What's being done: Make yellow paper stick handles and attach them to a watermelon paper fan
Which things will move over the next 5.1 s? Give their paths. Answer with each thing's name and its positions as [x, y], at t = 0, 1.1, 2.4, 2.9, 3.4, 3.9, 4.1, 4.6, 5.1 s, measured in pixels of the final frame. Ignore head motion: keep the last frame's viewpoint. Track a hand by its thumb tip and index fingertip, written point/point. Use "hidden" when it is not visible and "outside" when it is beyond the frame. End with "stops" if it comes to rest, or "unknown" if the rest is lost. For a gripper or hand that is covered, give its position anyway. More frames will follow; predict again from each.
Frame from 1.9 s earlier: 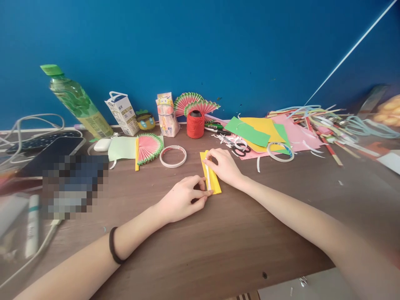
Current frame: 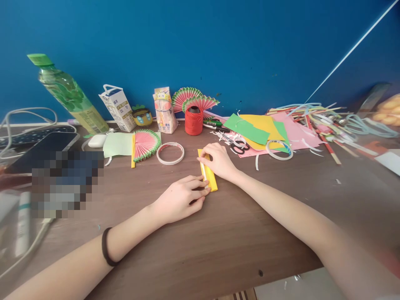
white tape roll with red core: [170, 153] [170, 153] [170, 153] [170, 153] [170, 153] [174, 162] [169, 162] [182, 160] [176, 161]
long white tape strip: [203, 171] [203, 171] [203, 171] [202, 170] [198, 177] stops
left hand: [203, 197]/[212, 195] [203, 197]/[211, 194] [203, 196]/[210, 194] [203, 196]/[211, 194] [178, 164]/[186, 159] [184, 169]/[180, 171] [180, 169]/[179, 172] [182, 168]/[184, 170] [186, 171]/[187, 174]
right hand: [199, 157]/[203, 161] [197, 158]/[201, 161] [198, 157]/[203, 160] [205, 154]/[200, 160] [200, 164]/[193, 163] [207, 154]/[198, 154] [208, 154]/[199, 156] [200, 159]/[188, 148] [194, 164]/[190, 163]

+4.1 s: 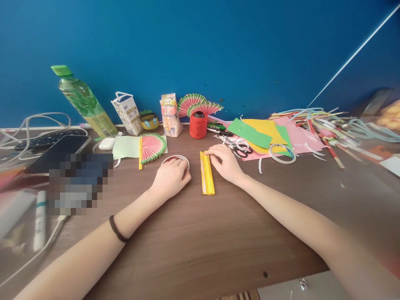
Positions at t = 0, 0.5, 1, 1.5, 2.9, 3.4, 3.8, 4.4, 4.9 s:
rolled yellow paper: [207, 173] [208, 176] [208, 176] [208, 176] [208, 173] [203, 162] [206, 164] [206, 155] [204, 153]
white tape roll with red core: [176, 164] [189, 162] [184, 162] [185, 164] [176, 159] [175, 165] stops
left hand: [186, 170]/[185, 173] [189, 169]/[190, 172] [193, 173]/[193, 175] [192, 171]/[191, 178] [188, 168]/[185, 168] [188, 160]/[189, 163] [192, 166]/[193, 167] [197, 164]/[190, 167] [196, 164]/[192, 166]
right hand: [213, 156]/[205, 158] [206, 161]/[194, 151] [201, 166]/[196, 164] [200, 167]/[202, 170] [208, 169]/[206, 152] [211, 163]/[206, 149] [211, 161]/[209, 151] [200, 165]/[203, 169] [201, 165]/[204, 169]

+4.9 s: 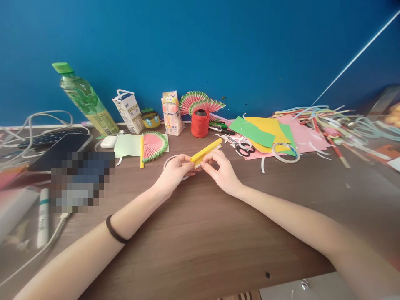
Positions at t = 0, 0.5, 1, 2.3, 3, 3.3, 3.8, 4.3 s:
long white tape strip: hidden hidden hidden [219, 148] [216, 151] [212, 152] [206, 155] [202, 154]
left hand: [198, 162]/[194, 164] [200, 163]/[194, 165] [203, 165]/[194, 164] [203, 164]/[203, 162] [204, 165]/[202, 171] [200, 162]/[200, 169] [202, 164]/[205, 171] [202, 168]/[205, 171]
right hand: [202, 163]/[206, 168] [202, 163]/[206, 168] [201, 166]/[205, 167] [200, 166]/[195, 167] [205, 160]/[204, 172] [212, 153]/[210, 162] [203, 168]/[199, 169] [203, 168]/[200, 171]

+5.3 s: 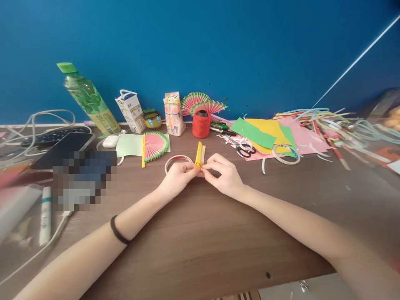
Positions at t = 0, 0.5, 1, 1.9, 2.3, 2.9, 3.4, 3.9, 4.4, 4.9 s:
left hand: [202, 169]/[206, 173] [202, 167]/[203, 173] [201, 172]/[207, 176] [201, 173]/[207, 175] [200, 168]/[203, 174] [194, 163]/[196, 172] [195, 168]/[198, 176] [195, 166]/[196, 174] [187, 160]/[189, 164] [190, 162]/[190, 167]
right hand: [206, 168]/[202, 173] [205, 168]/[203, 171] [205, 169]/[205, 176] [206, 170]/[207, 176] [213, 160]/[213, 163] [216, 157]/[213, 157] [204, 167]/[206, 169] [206, 167]/[207, 171] [205, 170]/[195, 164] [207, 169]/[197, 163]

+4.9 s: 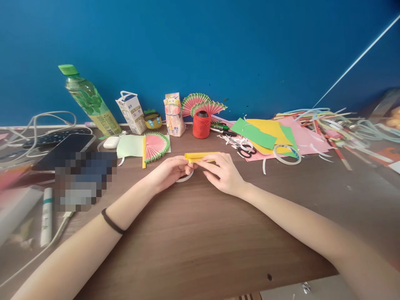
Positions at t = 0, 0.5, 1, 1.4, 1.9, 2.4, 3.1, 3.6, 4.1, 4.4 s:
rolled yellow paper: [202, 157] [198, 155] [197, 155] [198, 158] [199, 158] [197, 155] [193, 154] [203, 154] [206, 158] [206, 159]
long white tape strip: hidden hidden hidden [203, 162] [202, 163] [202, 159] [201, 157] [210, 153] hidden hidden
left hand: [191, 163]/[191, 168] [185, 158]/[184, 164] [182, 160]/[179, 166] [196, 165]/[197, 169] [195, 165]/[197, 169] [190, 163]/[192, 167] [192, 161]/[193, 164] [202, 167]/[202, 171] [203, 170]/[203, 173] [204, 170]/[203, 173]
right hand: [207, 170]/[197, 164] [209, 165]/[203, 161] [215, 157]/[210, 159] [214, 159]/[210, 163] [211, 160]/[208, 163] [215, 156]/[213, 159] [228, 149]/[220, 143] [206, 168]/[201, 168] [207, 167]/[205, 173] [208, 167]/[205, 174]

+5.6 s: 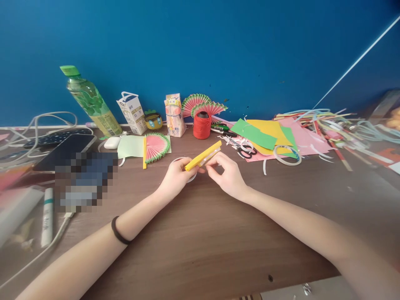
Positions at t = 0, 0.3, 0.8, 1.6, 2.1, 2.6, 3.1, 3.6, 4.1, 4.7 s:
rolled yellow paper: [204, 156] [206, 159] [207, 161] [191, 146] [187, 142] [197, 147] [210, 153] [207, 167] [207, 168] [207, 174]
white tape roll with red core: [182, 169] [182, 169] [182, 169] [182, 169] [182, 169] [182, 169] [182, 169] [172, 157] [169, 156] [169, 156]
long white tape strip: [211, 155] hidden hidden [221, 143] [235, 139] hidden hidden hidden hidden hidden
left hand: [200, 167]/[202, 171] [200, 173]/[203, 176] [199, 175]/[204, 176] [182, 155]/[185, 159] [182, 152]/[183, 152] [193, 156]/[194, 154] [200, 163]/[201, 163] [199, 177]/[198, 175] [200, 186]/[195, 162] [194, 175]/[195, 172]
right hand: [210, 167]/[210, 172] [207, 169]/[207, 174] [209, 170]/[211, 175] [234, 146]/[234, 149] [249, 140]/[245, 137] [216, 160]/[202, 154] [213, 167]/[197, 163] [220, 165]/[213, 162] [217, 167]/[214, 168] [214, 169]/[215, 170]

